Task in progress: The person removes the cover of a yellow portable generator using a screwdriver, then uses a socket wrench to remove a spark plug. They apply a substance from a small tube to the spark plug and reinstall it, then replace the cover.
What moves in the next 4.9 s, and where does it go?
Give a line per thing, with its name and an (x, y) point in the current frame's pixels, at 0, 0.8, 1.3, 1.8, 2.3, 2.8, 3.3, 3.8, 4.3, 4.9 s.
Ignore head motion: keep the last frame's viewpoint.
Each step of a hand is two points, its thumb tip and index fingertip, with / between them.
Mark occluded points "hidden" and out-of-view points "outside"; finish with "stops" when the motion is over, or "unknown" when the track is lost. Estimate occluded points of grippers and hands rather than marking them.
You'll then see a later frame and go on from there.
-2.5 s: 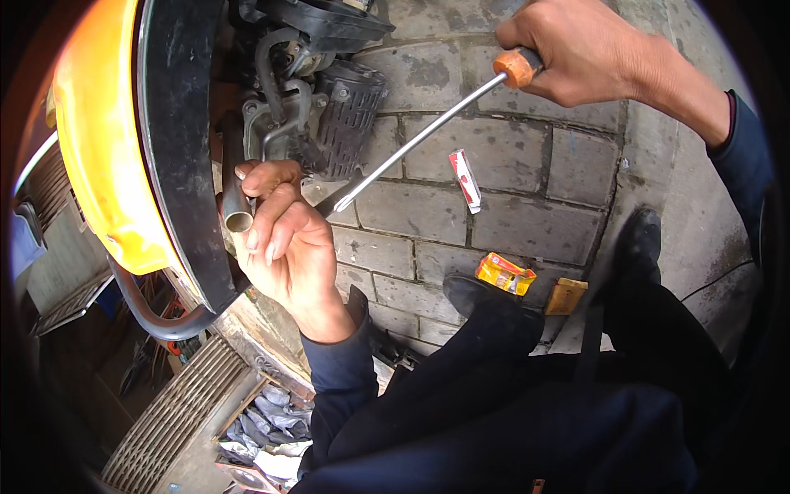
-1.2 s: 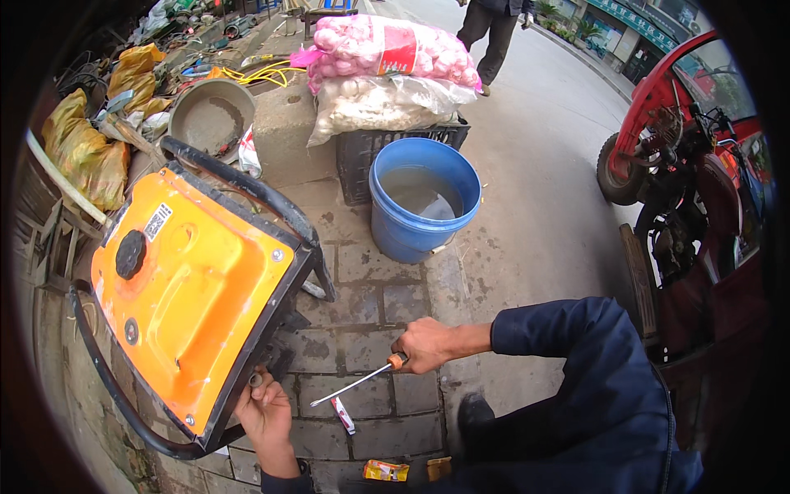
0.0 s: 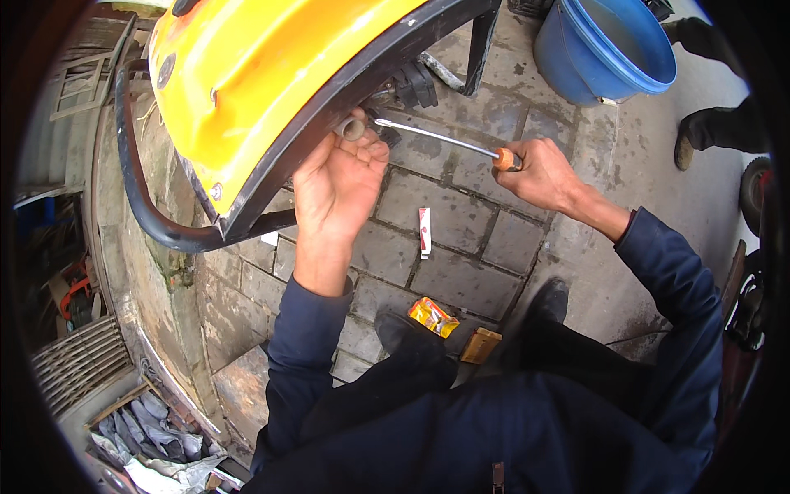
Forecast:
orange-handled screwdriver: (469, 147) (477, 151) (478, 150) (447, 148) (424, 146) (393, 145) (383, 162) (392, 170) (400, 177) (398, 173)
metal tube socket wrench: (353, 127) (336, 138) (347, 137) (331, 141) (326, 143) (326, 145) stops
left hand: (322, 125)/(343, 110) (312, 132)/(332, 116) (314, 129)/(335, 123) (306, 136)/(325, 130) (305, 137)/(320, 128) (305, 141)/(320, 129) (299, 143)/(320, 132) (216, 301)/(174, 281) (208, 227)/(208, 211) (172, 223)/(108, 213)
right hand: (505, 175)/(505, 169) (513, 179)/(513, 174) (505, 168)/(515, 167) (495, 167)/(496, 160) (471, 163)/(469, 154) (428, 160)/(429, 154) (413, 186)/(424, 183) (414, 189)/(423, 186) (410, 196)/(428, 195) (409, 197)/(425, 193)

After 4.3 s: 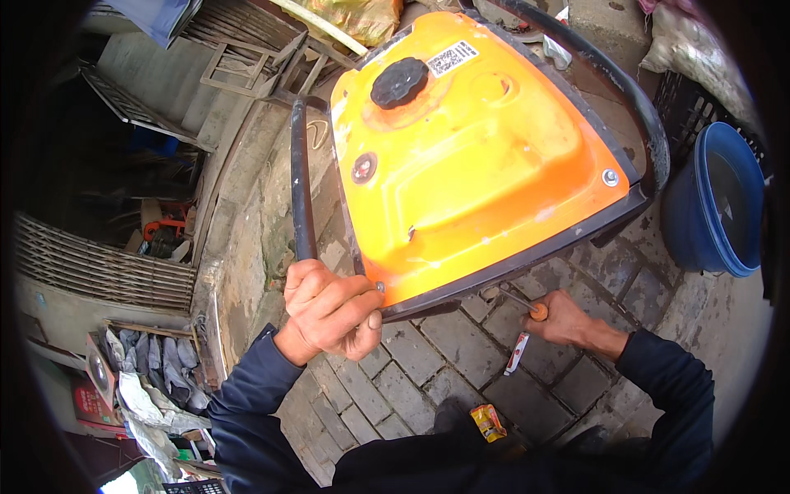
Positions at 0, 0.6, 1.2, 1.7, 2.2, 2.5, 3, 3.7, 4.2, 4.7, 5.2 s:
orange-handled screwdriver: (523, 303) (523, 298) (538, 308) (544, 309) (534, 300) (549, 302) (540, 294) (539, 294) (532, 303) (516, 315) (515, 319)
left hand: (372, 305)/(379, 296) (344, 291)/(282, 251) (328, 311)/(367, 298) (383, 327)/(379, 301) (382, 320)/(377, 305) (391, 318)/(387, 309) (385, 313)/(382, 302) (378, 316)/(368, 274) (337, 342)/(278, 293) (356, 314)/(354, 293) (340, 322)/(340, 304)
right hand: (525, 323)/(539, 325) (524, 322)/(537, 321) (534, 327)/(546, 326) (539, 326)/(549, 325) (536, 314)/(549, 314) (544, 301)/(556, 306) (535, 303)/(546, 307) (537, 311)/(549, 311) (535, 319)/(549, 319) (529, 332)/(537, 332) (529, 335)/(535, 336)

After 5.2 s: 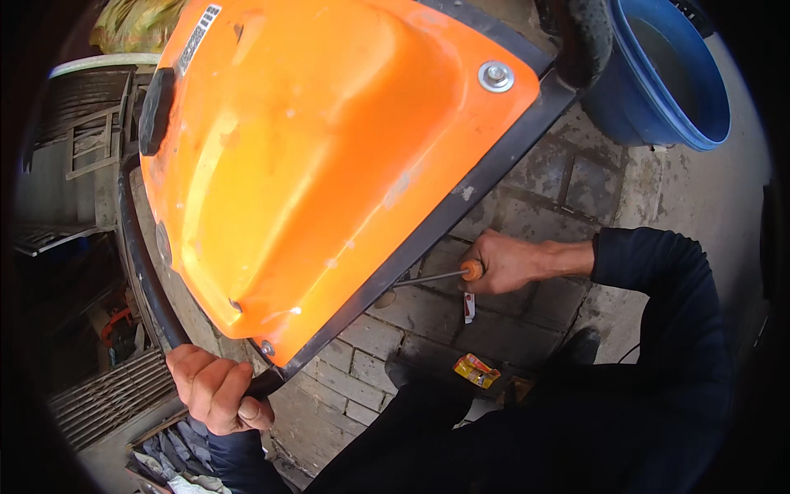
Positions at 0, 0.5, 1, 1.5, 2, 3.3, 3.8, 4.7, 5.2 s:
orange-handled screwdriver: (448, 274) (457, 280) hidden hidden hidden hidden hidden (438, 276) (424, 268)
left hand: (250, 397)/(242, 374) (250, 404)/(248, 403) (277, 423)/(273, 413) (256, 397)/(257, 388) (284, 447)/(287, 433) (267, 420)/(273, 409) (266, 417)/(271, 408) (241, 384)/(247, 379) (228, 369)/(235, 364)
right hand: (470, 286)/(479, 283) (467, 297)/(480, 289) (459, 312)/(446, 298) (465, 316)/(447, 303) (489, 308)/(482, 302) (476, 322)/(462, 311) (472, 320)/(460, 310) (457, 293)/(470, 286) (450, 290)/(462, 283)

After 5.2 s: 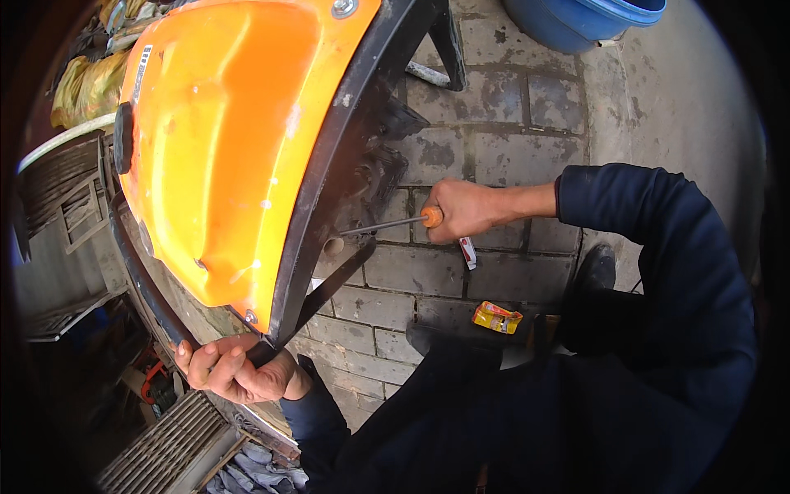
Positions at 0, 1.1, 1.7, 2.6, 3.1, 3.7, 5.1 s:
orange-handled screwdriver: (405, 221) (391, 227) (388, 228) (400, 227) (429, 201) (483, 174) (431, 191)
metal tube socket wrench: (333, 243) (333, 243) (333, 243) (333, 243) (333, 243) hidden (369, 218)
left hand: (232, 358)/(235, 349) (226, 357)/(225, 342) (210, 350)/(215, 351) (225, 364)/(167, 351) (218, 372)/(178, 344) (300, 427)/(258, 362) (257, 378)/(213, 339)
right hand: (436, 236)/(447, 227) (432, 235)/(442, 227) (430, 235)/(443, 227) (434, 237)/(450, 227) (449, 226)/(464, 215) (476, 210)/(487, 194) (430, 208)/(467, 185)

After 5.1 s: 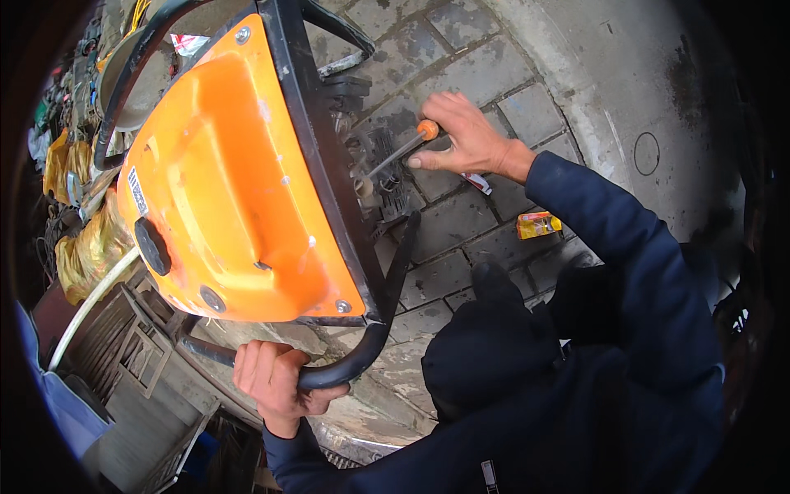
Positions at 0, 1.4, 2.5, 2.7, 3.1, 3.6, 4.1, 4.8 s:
orange-handled screwdriver: (406, 147) (413, 144) (410, 146) (434, 131) (425, 128) (420, 137) (418, 156) (416, 155)
metal tube socket wrench: (362, 185) (306, 216) (320, 190) (334, 203) (334, 219) (326, 227) (325, 245) (325, 243)
left hand: (348, 374)/(297, 362) (346, 392)/(269, 352) (324, 192)/(335, 159) (333, 202)/(370, 189) (353, 194)/(383, 194) (359, 186)/(388, 197) (348, 205)/(380, 216) (360, 189)/(388, 207)
right hand: (412, 159)/(431, 125) (401, 159)/(420, 134) (401, 146)/(421, 123) (416, 155)/(439, 127) (414, 160)/(442, 132) (417, 170)/(449, 143) (416, 180)/(445, 155) (417, 186)/(452, 158)

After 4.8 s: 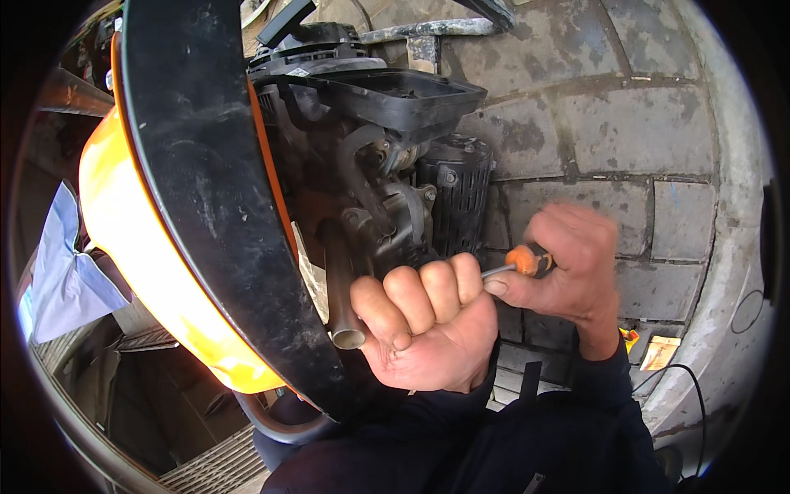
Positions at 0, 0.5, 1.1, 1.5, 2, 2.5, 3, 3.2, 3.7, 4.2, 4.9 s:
orange-handled screwdriver: (494, 270) (488, 278) (488, 261) (486, 267) (581, 204) (636, 170) (620, 187) (637, 258) stops
metal tube socket wrench: (341, 294) (340, 295) (338, 296) (341, 320) (349, 316) (604, 284) (593, 257) (582, 248) (571, 242) (555, 228) (558, 233)
left hand: (368, 312)/(402, 342) (359, 324)/(400, 345) (337, 318)/(391, 334) (360, 330)/(361, 327) (339, 325)/(339, 294) (613, 305)/(652, 285) (603, 271)/(637, 257) (590, 257)/(617, 247) (579, 265)/(615, 255) (568, 246)/(592, 248) (569, 239)/(595, 239)
right hand: (486, 276)/(556, 258) (472, 295)/(545, 263) (484, 268)/(553, 240) (472, 249)/(560, 206) (600, 160)/(648, 150) (636, 161)/(666, 163) (640, 177)/(656, 164) (629, 177)/(638, 161) (355, 246)/(352, 232) (337, 245)/(337, 231) (626, 120)/(639, 130)

